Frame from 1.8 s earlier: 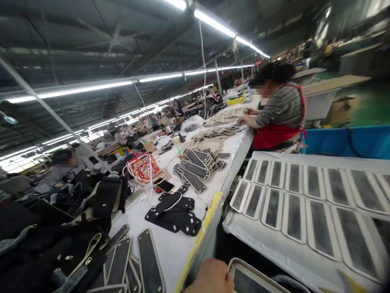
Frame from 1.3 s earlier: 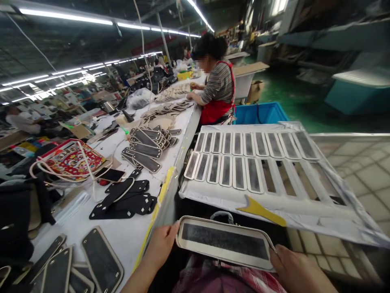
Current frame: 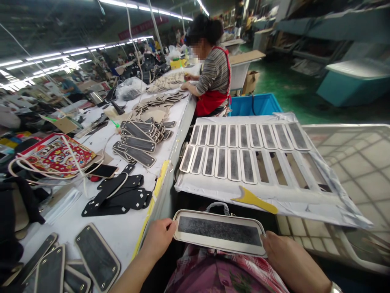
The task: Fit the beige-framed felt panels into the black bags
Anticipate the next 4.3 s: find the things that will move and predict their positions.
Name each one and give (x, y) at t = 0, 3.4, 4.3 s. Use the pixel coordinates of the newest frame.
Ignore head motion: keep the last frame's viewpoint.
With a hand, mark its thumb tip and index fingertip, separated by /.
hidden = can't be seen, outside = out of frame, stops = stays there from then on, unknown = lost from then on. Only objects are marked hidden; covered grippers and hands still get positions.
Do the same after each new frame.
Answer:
beige-framed felt panel: (219, 233) (210, 231) (213, 231)
black bag with grey handle: (219, 220) (210, 221) (214, 219)
left hand: (176, 220)/(170, 236) (182, 219)/(177, 225) (182, 220)/(175, 225)
right hand: (268, 244)/(266, 253) (255, 234)/(267, 244) (253, 231)/(266, 245)

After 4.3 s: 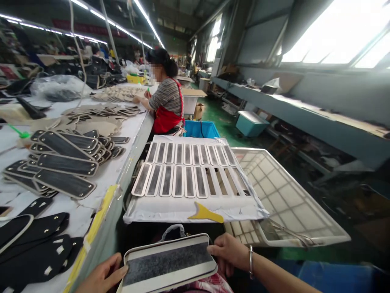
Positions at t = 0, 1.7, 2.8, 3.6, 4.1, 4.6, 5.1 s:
beige-framed felt panel: (169, 263) (174, 272) (175, 266) (170, 270) (166, 268) (173, 267) (168, 278)
black bag with grey handle: (171, 247) (172, 268) (174, 259) (171, 258) (166, 259) (174, 252) (168, 264)
left hand: (130, 265)/(120, 276) (191, 255)/(199, 242) (174, 257)/(189, 242) (143, 267)/(158, 250) (120, 272)/(140, 257) (139, 274)/(148, 255) (201, 291)/outside
right hand: (207, 247)/(217, 257) (206, 250)/(209, 250) (192, 247)/(186, 246) (164, 252)/(155, 253) (136, 259)/(139, 263) (194, 246)/(185, 244) (218, 289)/(213, 284)

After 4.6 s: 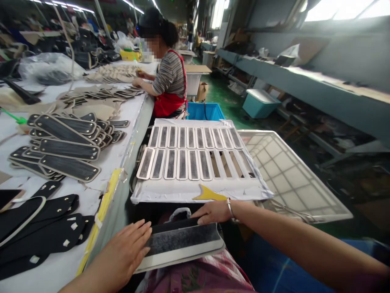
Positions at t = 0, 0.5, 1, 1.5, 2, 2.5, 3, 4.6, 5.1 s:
beige-framed felt panel: (180, 242) (175, 251) (179, 251) (179, 248) (178, 242) (178, 241) (175, 241) (183, 242) (178, 240)
black bag with grey handle: (180, 230) (174, 239) (178, 240) (178, 238) (178, 234) (178, 232) (174, 231) (188, 245) (178, 239)
yellow plastic scraper: (209, 195) (209, 195) (209, 195) (209, 195) (209, 195) (209, 195) (209, 195) (207, 194) (224, 200)
left hand: (147, 247)/(155, 231) (207, 263)/(209, 264) (203, 253)/(205, 260) (198, 253)/(202, 246) (185, 254)/(185, 256) (154, 262)/(154, 265) (126, 265)/(125, 246) (192, 255)/(191, 224) (210, 253)/(205, 216)
right hand: (199, 224)/(190, 222) (222, 261)/(218, 256) (222, 251)/(219, 254) (210, 270)/(206, 250) (192, 271)/(193, 245) (174, 267)/(169, 242) (149, 274)/(142, 247) (215, 197)/(215, 193) (226, 200)/(224, 204)

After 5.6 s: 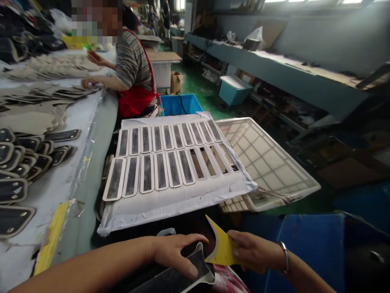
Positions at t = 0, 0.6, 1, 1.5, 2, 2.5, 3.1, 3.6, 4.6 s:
beige-framed felt panel: (171, 281) (165, 273) (164, 273) (162, 277) (163, 280) (161, 282) (158, 285) (155, 286) outside
black bag with grey handle: (161, 275) (158, 264) (156, 265) (155, 268) (156, 271) (153, 272) (151, 275) (148, 277) (139, 290)
yellow plastic scraper: (225, 248) (206, 241) (205, 240) (205, 235) (206, 237) (205, 238) (207, 242) stops
left hand: (194, 283)/(206, 242) (182, 225)/(202, 242) (175, 221)/(200, 246) (181, 222)/(200, 250) (182, 234)/(194, 245) (179, 230)/(186, 250) (182, 234)/(176, 250) (182, 240)/(189, 254) (185, 248)/(193, 254)
right hand: (229, 252)/(229, 250) (191, 224)/(201, 231) (186, 221)/(196, 230) (182, 227)/(192, 232) (182, 229)/(193, 235) (182, 228)/(192, 233) (184, 231)/(193, 238) (180, 234)/(191, 239) (181, 240)/(192, 242)

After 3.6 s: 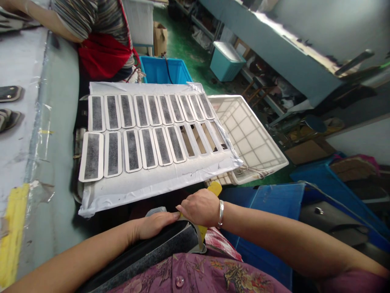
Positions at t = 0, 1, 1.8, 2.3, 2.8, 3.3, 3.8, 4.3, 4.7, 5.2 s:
beige-framed felt panel: (155, 256) (144, 274) (145, 278) (147, 278) (147, 275) (149, 277) (157, 273) (157, 260) (153, 274) (157, 284)
black bag with grey handle: (147, 250) (139, 263) (142, 272) (148, 284) (149, 286) (151, 288) (162, 282) (157, 274) (155, 284) outside
yellow plastic scraper: (204, 210) (205, 212) (220, 195) (213, 217) (212, 229) (254, 258) (249, 273) (246, 272) (243, 271) (234, 256)
left hand: (179, 214)/(186, 225) (184, 222)/(190, 225) (186, 224)/(194, 221) (186, 230)/(190, 238) (185, 228)/(190, 231) (198, 229)/(193, 228) (198, 230)/(197, 221) (210, 260)/(191, 213) (196, 244)/(201, 217) (192, 246)/(204, 220)
right hand: (178, 210)/(188, 212) (179, 215)/(188, 215) (203, 178)/(202, 200) (203, 178)/(202, 214) (206, 190)/(199, 220) (251, 228)/(242, 241) (242, 251)/(231, 280) unknown

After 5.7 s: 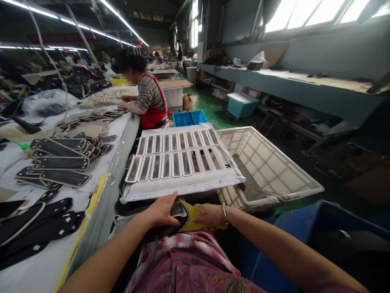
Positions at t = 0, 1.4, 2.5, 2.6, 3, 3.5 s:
beige-framed felt panel: (149, 220) (146, 216) stops
black bag with grey handle: (151, 228) (146, 225) (145, 222) (145, 221) stops
yellow plastic scraper: (196, 217) (197, 204) (192, 213) (191, 213) (191, 213) (191, 217)
left hand: (178, 225)/(179, 194) (178, 215)/(178, 193) (174, 211)/(179, 191) (175, 211)/(179, 191) (175, 211)/(179, 191) (181, 226)/(178, 193)
right hand: (196, 222)/(197, 219) (193, 202)/(191, 205) (191, 214)/(195, 217) (190, 214)/(195, 218) (188, 214)/(195, 220) (188, 215)/(191, 223)

